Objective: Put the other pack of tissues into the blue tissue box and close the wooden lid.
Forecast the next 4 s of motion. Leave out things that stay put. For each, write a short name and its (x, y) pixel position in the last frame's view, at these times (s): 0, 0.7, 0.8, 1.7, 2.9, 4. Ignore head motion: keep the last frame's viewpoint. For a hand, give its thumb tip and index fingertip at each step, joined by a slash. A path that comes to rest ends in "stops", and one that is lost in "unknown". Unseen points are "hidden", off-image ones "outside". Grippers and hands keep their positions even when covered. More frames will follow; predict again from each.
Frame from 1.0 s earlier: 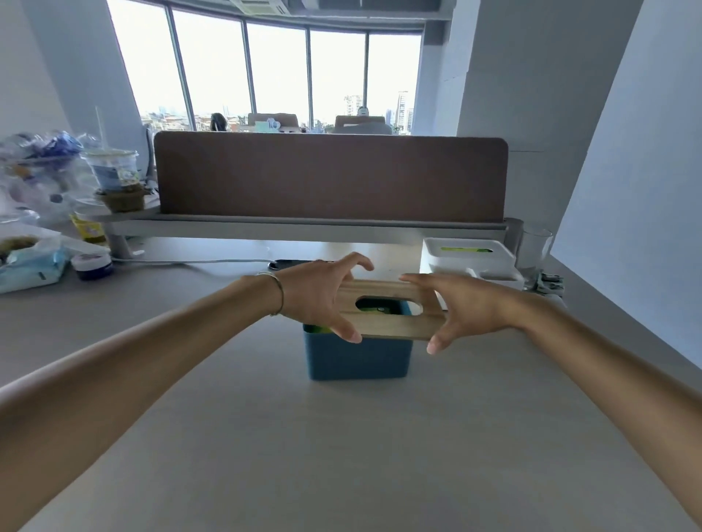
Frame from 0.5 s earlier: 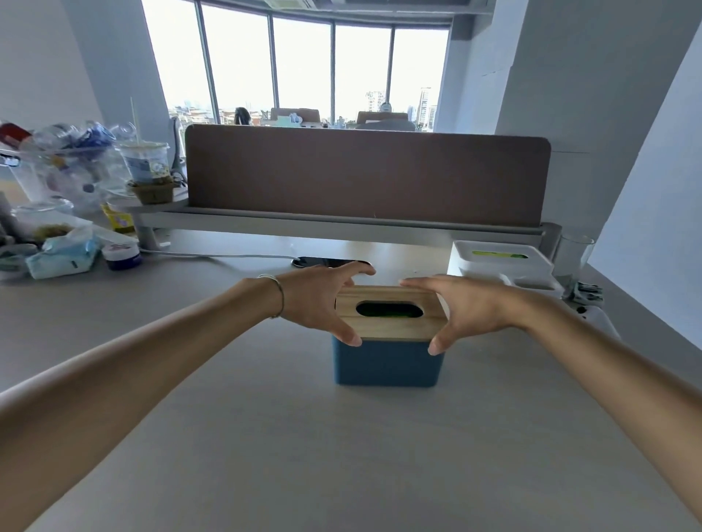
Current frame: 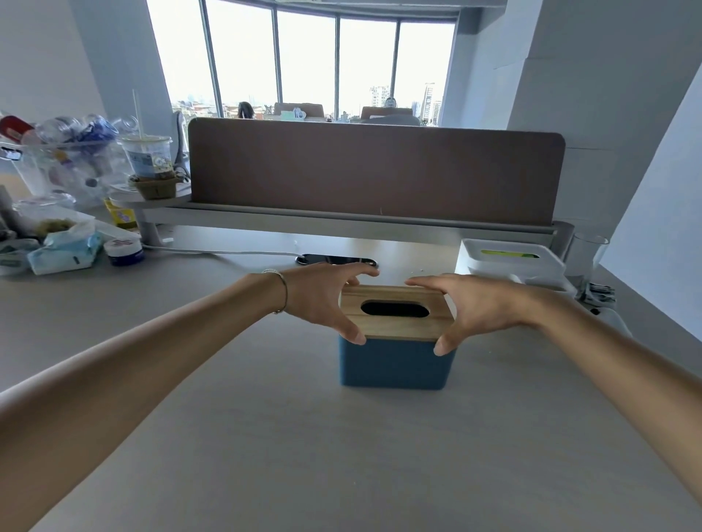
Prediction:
wooden slotted lid: (395, 313) (395, 309) (395, 309) (394, 312) (394, 313) (425, 248)
blue tissue box: (395, 356) (395, 356) (395, 356) (395, 356) (394, 356) (423, 280)
left hand: (363, 342)/(378, 271) (365, 337)/(379, 273) (364, 338)/(379, 274) (364, 345)/(376, 287) (369, 320)/(382, 293) (416, 279)/(418, 243)
right hand: (435, 353)/(404, 276) (435, 353)/(402, 274) (435, 352)/(402, 275) (433, 351)/(405, 288) (425, 321)/(408, 294) (431, 285)/(430, 248)

